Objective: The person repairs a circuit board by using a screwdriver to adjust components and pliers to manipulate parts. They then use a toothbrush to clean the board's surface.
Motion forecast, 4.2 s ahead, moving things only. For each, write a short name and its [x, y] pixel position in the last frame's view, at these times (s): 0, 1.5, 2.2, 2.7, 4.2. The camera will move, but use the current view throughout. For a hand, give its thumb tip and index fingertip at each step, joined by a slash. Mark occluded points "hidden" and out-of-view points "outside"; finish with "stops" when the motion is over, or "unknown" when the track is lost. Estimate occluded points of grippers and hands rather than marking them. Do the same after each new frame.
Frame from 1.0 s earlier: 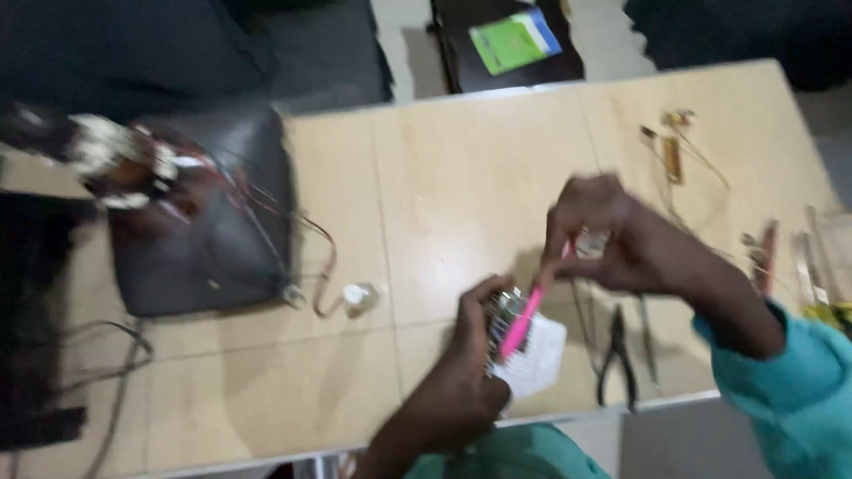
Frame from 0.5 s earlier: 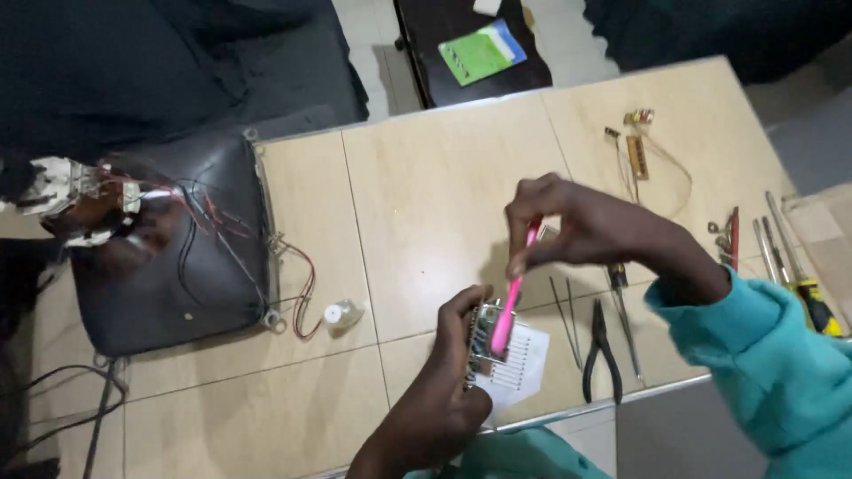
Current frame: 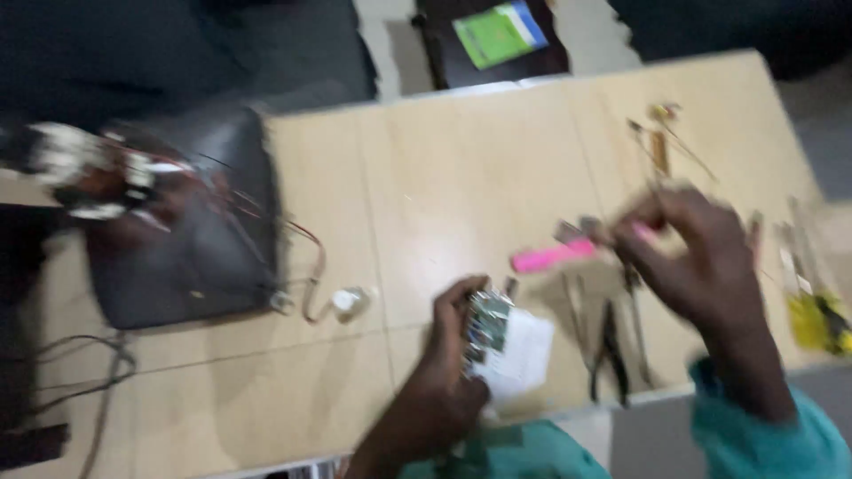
pink toothbrush: [583, 247] [566, 317] [593, 336] [566, 352] [653, 360]
circuit board with heat sinks: [501, 343] [491, 341] [505, 351] [498, 350] [477, 314]
left hand: [472, 381]/[477, 276] [468, 357]/[478, 285] [472, 363]/[483, 291] [476, 364]/[482, 290] [374, 400]/[389, 330]
right hand: [600, 231]/[620, 234] [562, 326]/[574, 330] [593, 345]/[604, 338] [574, 340]/[585, 346] [544, 345]/[535, 327]

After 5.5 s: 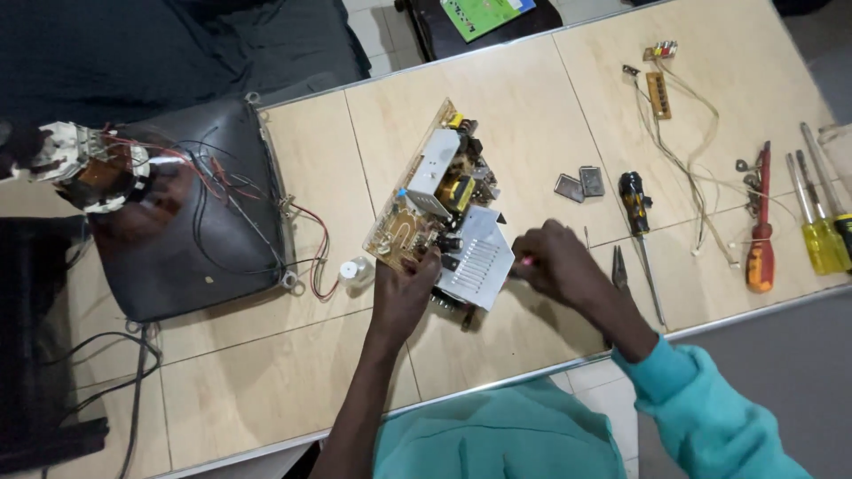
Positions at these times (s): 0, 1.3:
pink toothbrush: [524, 262] [501, 288]
left hand: [434, 250]/[425, 232] [410, 203]/[405, 211]
right hand: [499, 265]/[526, 266] [509, 286]/[518, 298]

